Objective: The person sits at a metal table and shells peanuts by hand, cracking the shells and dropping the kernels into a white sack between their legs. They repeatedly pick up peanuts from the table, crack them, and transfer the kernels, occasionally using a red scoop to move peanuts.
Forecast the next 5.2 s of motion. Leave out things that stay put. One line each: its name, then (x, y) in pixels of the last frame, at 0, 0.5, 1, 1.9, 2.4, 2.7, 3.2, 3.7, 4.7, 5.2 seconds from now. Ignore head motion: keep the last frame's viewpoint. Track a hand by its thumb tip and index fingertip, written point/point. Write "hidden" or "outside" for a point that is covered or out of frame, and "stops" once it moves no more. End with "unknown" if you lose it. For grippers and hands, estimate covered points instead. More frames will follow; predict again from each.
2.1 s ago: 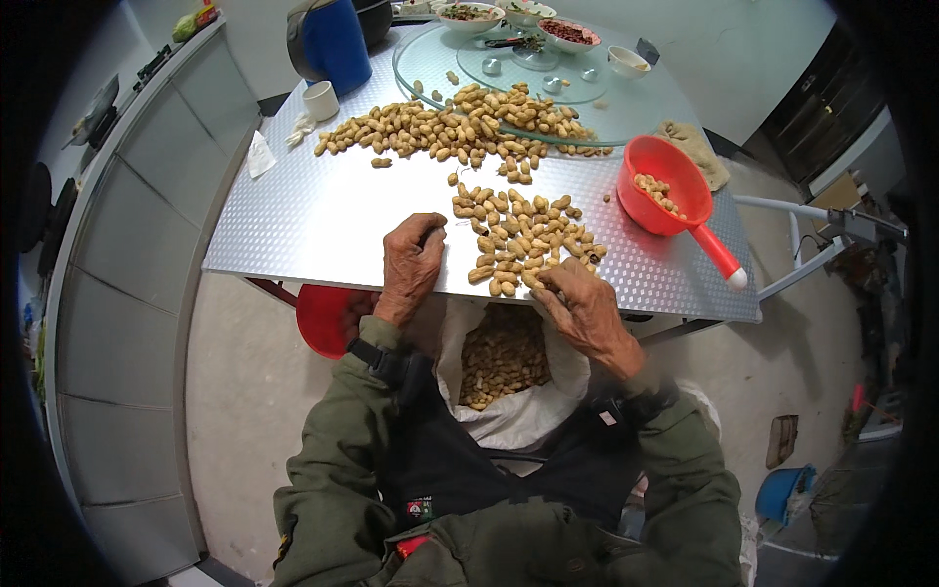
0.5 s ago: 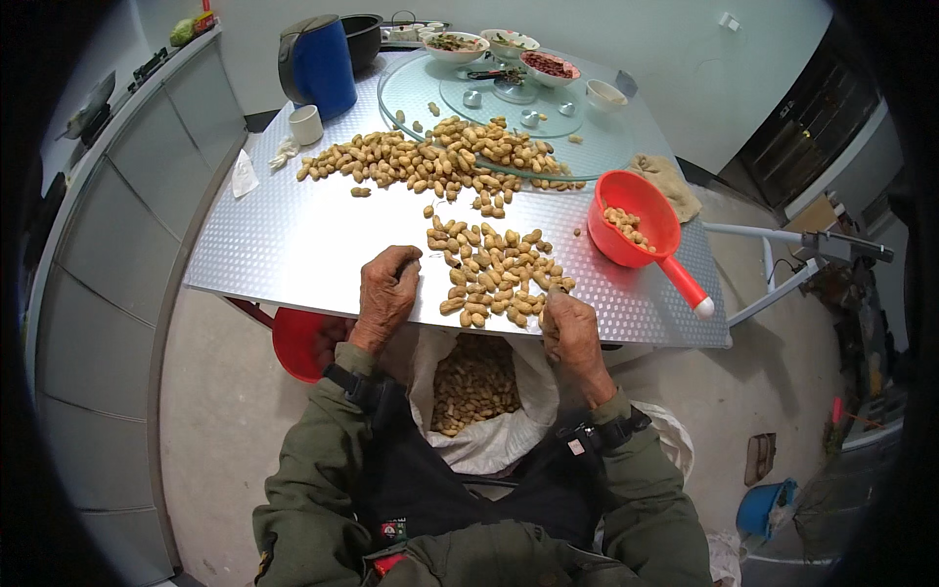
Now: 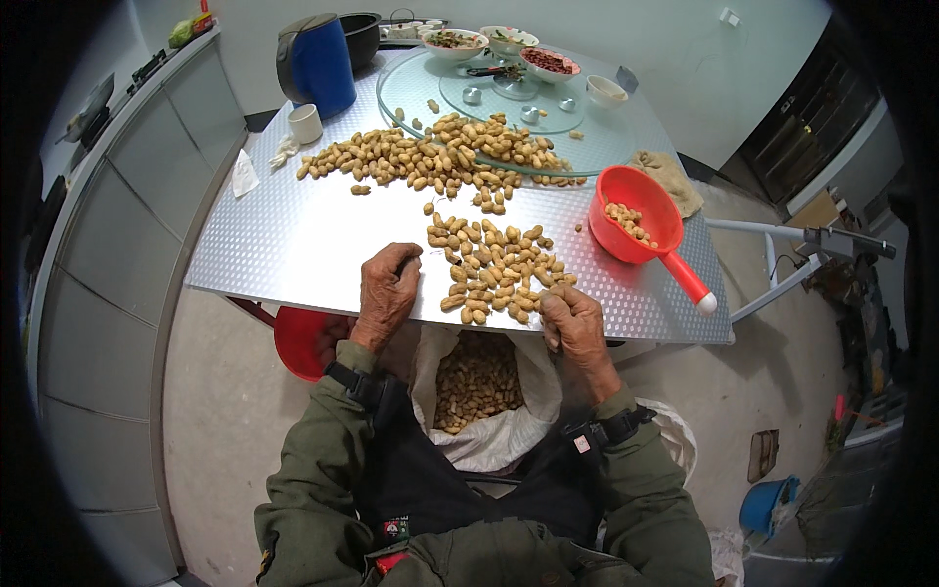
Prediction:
small pile of peanuts: (496, 269) (496, 269) (496, 269) (496, 269) (496, 269) (500, 270) (505, 282) (509, 329) hidden hidden
left hand: (413, 260)/(418, 252) (413, 261)/(417, 252) (412, 260)/(418, 252) (411, 261)/(416, 252) (425, 239)/(408, 199) (451, 234)/(439, 199) (489, 258)/(488, 236) (501, 299)/(502, 281) (474, 248)/(479, 217) (470, 300)/(493, 280)
right hand: (544, 294)/(539, 309) (551, 293)/(534, 310) (577, 288)/(558, 308) (572, 298)/(548, 305) (564, 292)/(561, 284) (563, 263)/(563, 251) (532, 269)/(532, 252) (528, 306)/(516, 290) (522, 282)/(522, 258) (537, 281)/(536, 259)

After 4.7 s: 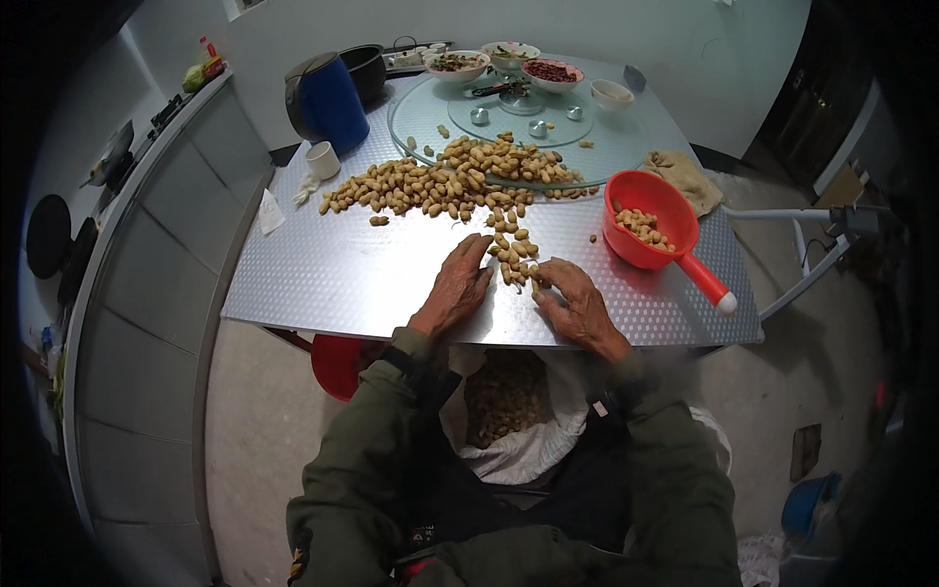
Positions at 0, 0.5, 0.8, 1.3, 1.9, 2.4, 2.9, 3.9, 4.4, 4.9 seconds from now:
large pile of peanuts: (415, 188) (415, 188) (415, 188) (415, 188) (405, 191) (430, 194) (453, 206) (537, 248) (528, 255) (528, 255)
left hand: (491, 268)/(493, 238) (490, 318)/(510, 298) (471, 295)/(480, 270) (361, 234)/(356, 204) (340, 198)/(332, 183) (373, 173)/(370, 165) (407, 190)/(406, 181) (513, 239)/(512, 219) (392, 236)/(381, 218) (469, 257)/(464, 238)
right hand: (540, 297)/(538, 274) (553, 295)/(552, 274) (529, 277)/(530, 237) (553, 303)/(553, 281) (577, 304)/(577, 278) (573, 307)/(578, 278) (568, 303)/(575, 275) (572, 292)/(575, 270) stops

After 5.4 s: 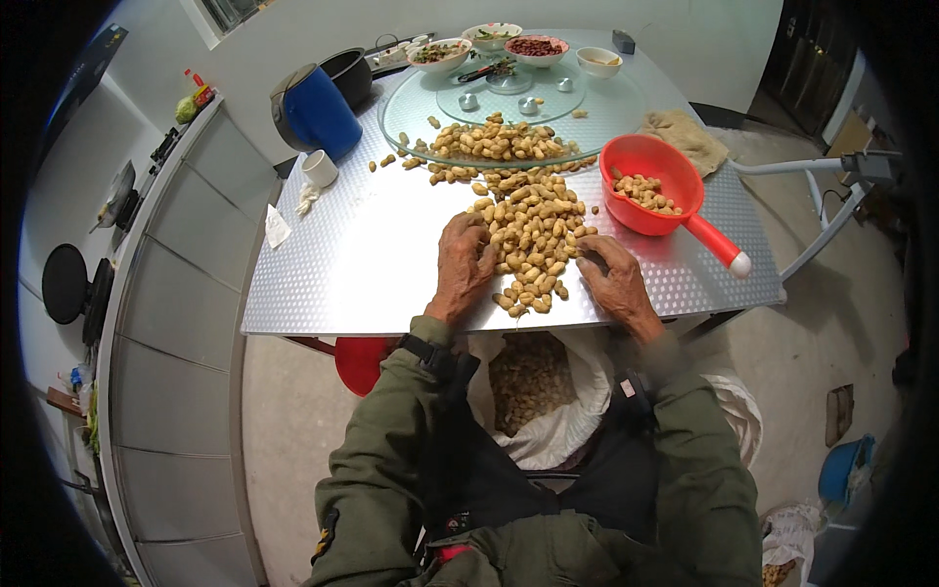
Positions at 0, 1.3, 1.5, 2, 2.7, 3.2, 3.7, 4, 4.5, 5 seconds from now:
handful of peanuts: hidden (574, 283) (574, 285) (576, 283) (592, 263) (599, 270) (595, 280) (595, 277) (603, 285) (596, 282)
left hand: (494, 243)/(486, 237) (464, 219)/(464, 205) (467, 215)/(466, 202) (485, 203)/(484, 197) (539, 221)/(542, 199) (489, 221)/(499, 203) (570, 243)/(579, 221) (513, 193)/(519, 178) (590, 251)/(596, 234) (440, 227)/(445, 212)
right hand: (582, 262)/(584, 243) (575, 263)/(568, 273) (575, 264)/(568, 275) (578, 264)/(573, 278) (604, 238)/(587, 255) (603, 247)/(590, 255) (609, 231)/(576, 248) (600, 239)/(579, 251) (614, 232)/(586, 244) (600, 239)/(582, 248)

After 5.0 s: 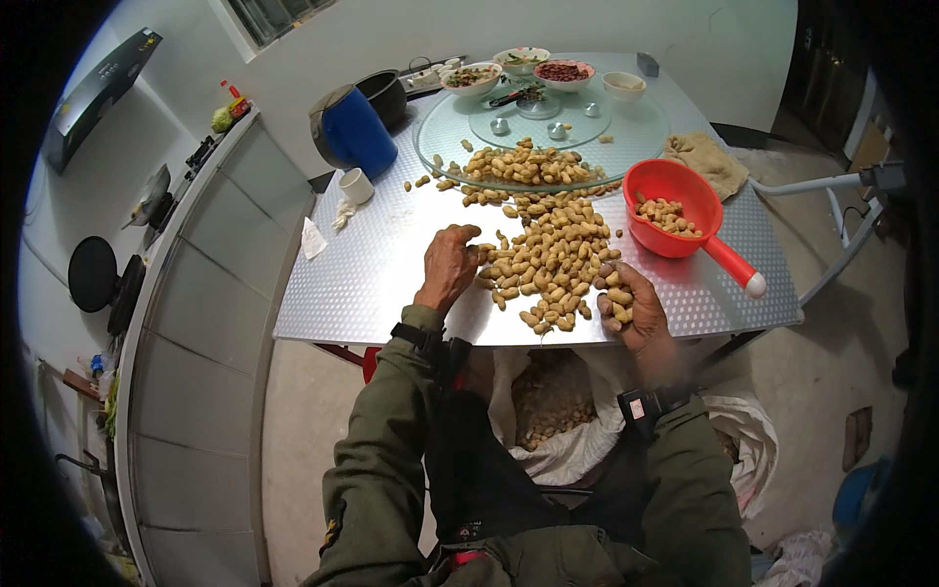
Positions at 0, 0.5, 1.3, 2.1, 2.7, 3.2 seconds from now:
left hand: (472, 247)/(476, 233) (492, 251)/(495, 243) (509, 248)/(503, 248) (516, 254)/(517, 247) (585, 280)/(584, 262) (488, 277)/(496, 262)
right hand: (622, 261)/(606, 269) (622, 262)/(605, 274) (616, 266)/(598, 277) (619, 261)/(602, 270) (607, 270)/(591, 278) (604, 271)/(593, 276)

